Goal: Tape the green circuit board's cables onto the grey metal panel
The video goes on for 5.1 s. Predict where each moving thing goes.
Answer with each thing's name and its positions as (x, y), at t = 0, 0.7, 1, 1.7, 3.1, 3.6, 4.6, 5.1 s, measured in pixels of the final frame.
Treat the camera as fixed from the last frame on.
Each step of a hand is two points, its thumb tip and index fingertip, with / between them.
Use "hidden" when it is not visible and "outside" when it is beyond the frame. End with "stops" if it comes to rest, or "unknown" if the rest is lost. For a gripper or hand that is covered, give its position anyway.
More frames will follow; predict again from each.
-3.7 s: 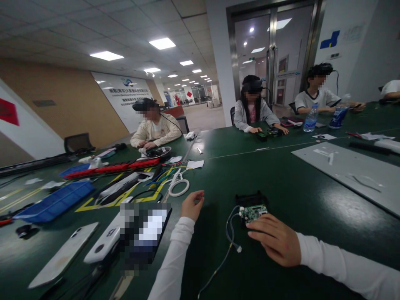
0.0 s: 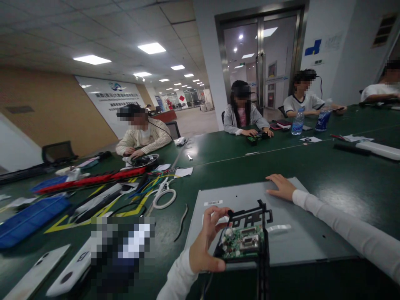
green circuit board on black bracket with cables: (241, 242) (205, 208) (228, 210) (261, 232) (271, 224) stops
grey metal panel: (266, 223) (253, 239) stops
white tape strip: (279, 227) (279, 227) (275, 235) (277, 206) (276, 190) stops
white tape strip: (307, 162) (307, 162) (307, 162) hidden (229, 241) (229, 237) (189, 231) (194, 234)
left hand: (220, 270)/(220, 211) (198, 227)/(190, 201) (222, 234)/(207, 206) (258, 260)/(241, 220) (223, 229)/(227, 226) (225, 225)/(224, 221) (191, 217)/(190, 214) (195, 222)/(200, 219)
right hand: (268, 192)/(266, 179) (274, 218)/(274, 219) (281, 234)/(281, 235) (280, 209)/(281, 210) (277, 206)/(276, 191) stops

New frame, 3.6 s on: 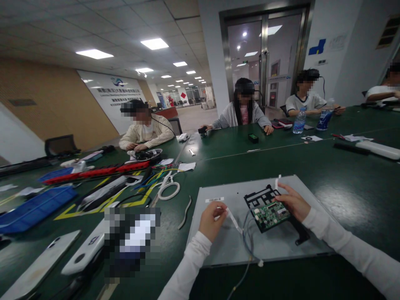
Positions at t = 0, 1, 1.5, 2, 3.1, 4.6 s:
green circuit board on black bracket with cables: (270, 215) (271, 216) (270, 216) (270, 216) (252, 206) (250, 204)
white tape strip: (276, 182) (277, 183) (276, 183) (276, 183) (267, 171) (269, 176)
white tape strip: (233, 220) (196, 215) (200, 219) (200, 219) (199, 214) (199, 214)
left hand: (228, 213)/(227, 209) (196, 205)/(195, 202) (199, 210)/(204, 208) (200, 211)/(205, 211) (244, 247)/(236, 207) (241, 234)/(236, 205)
right hand: (277, 197)/(276, 185) (277, 198)/(276, 186) (277, 199)/(276, 186) (276, 198)/(276, 186) (264, 196)/(267, 177) (274, 190)/(272, 182)

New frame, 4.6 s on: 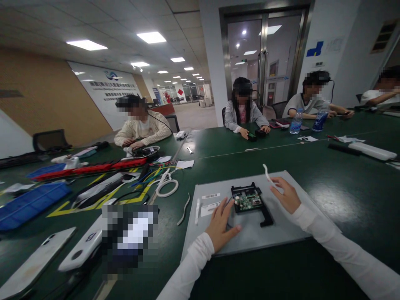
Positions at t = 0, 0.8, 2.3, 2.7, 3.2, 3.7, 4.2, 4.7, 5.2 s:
white tape strip: (267, 174) (231, 201) (231, 201) (229, 204) (229, 210) stops
left hand: (240, 229)/(235, 202) (224, 194)/(222, 192) (220, 195)/(220, 195) (220, 199)/(221, 198) (220, 203)/(222, 203) (219, 204)/(221, 204) (219, 204)/(220, 204) (219, 205)/(221, 205) (220, 207)/(221, 203)
right hand: (272, 188)/(270, 180) (240, 212)/(234, 207) (245, 209)/(240, 204) (241, 213)/(238, 211) (238, 218)/(236, 219) stops

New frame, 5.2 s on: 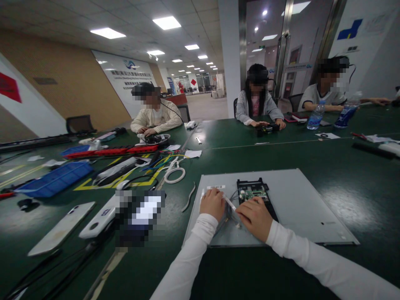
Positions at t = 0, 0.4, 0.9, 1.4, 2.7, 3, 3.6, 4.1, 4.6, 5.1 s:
left hand: (223, 199)/(224, 195) (224, 199)/(224, 193) (224, 199)/(224, 194) (222, 201)/(226, 195) (231, 201)/(230, 194) (231, 202)/(230, 194) (232, 205)/(230, 192) (235, 209)/(230, 188) (237, 212)/(230, 188) (238, 214)/(230, 188)

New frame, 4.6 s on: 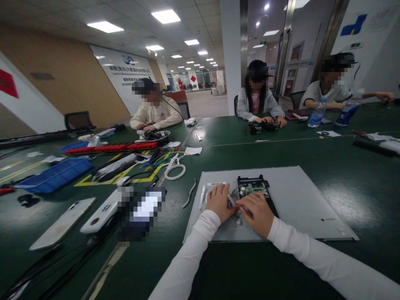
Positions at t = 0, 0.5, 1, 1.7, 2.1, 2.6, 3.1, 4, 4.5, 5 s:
white tape strip: (202, 194) (202, 194) (202, 194) (202, 194) (202, 194) (199, 199) (198, 195) (249, 204) (258, 198) (268, 196)
left hand: (237, 208)/(230, 185) (238, 210)/(231, 185) (239, 210)/(231, 186) (226, 196)/(225, 181) (196, 192)/(198, 185) (199, 195)/(201, 188) (203, 194)/(203, 193) (247, 211)/(251, 209) (249, 212)/(252, 206) (249, 211)/(256, 205)
right hand: (243, 208)/(237, 206) (243, 208)/(237, 206) (243, 208)/(237, 207) (243, 209)/(237, 207) (243, 210)/(237, 208) (243, 210)/(237, 208) (243, 210)/(236, 208) (258, 214)/(255, 210) (273, 201)/(270, 200) (281, 197)/(277, 196)

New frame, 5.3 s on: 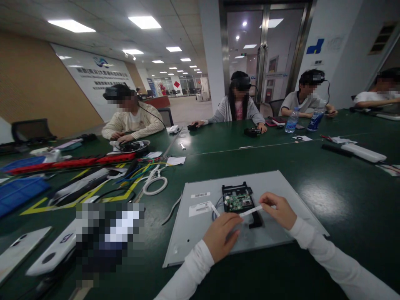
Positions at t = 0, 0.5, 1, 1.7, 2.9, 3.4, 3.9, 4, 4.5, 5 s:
left hand: (238, 233)/(246, 222) (243, 240)/(248, 229) (244, 243)/(250, 229) (245, 245)/(250, 229) (245, 247)/(250, 229) (246, 247)/(251, 229) (246, 248)/(251, 230) (246, 248)/(251, 230) (245, 248)/(251, 229) (245, 244)/(251, 228)

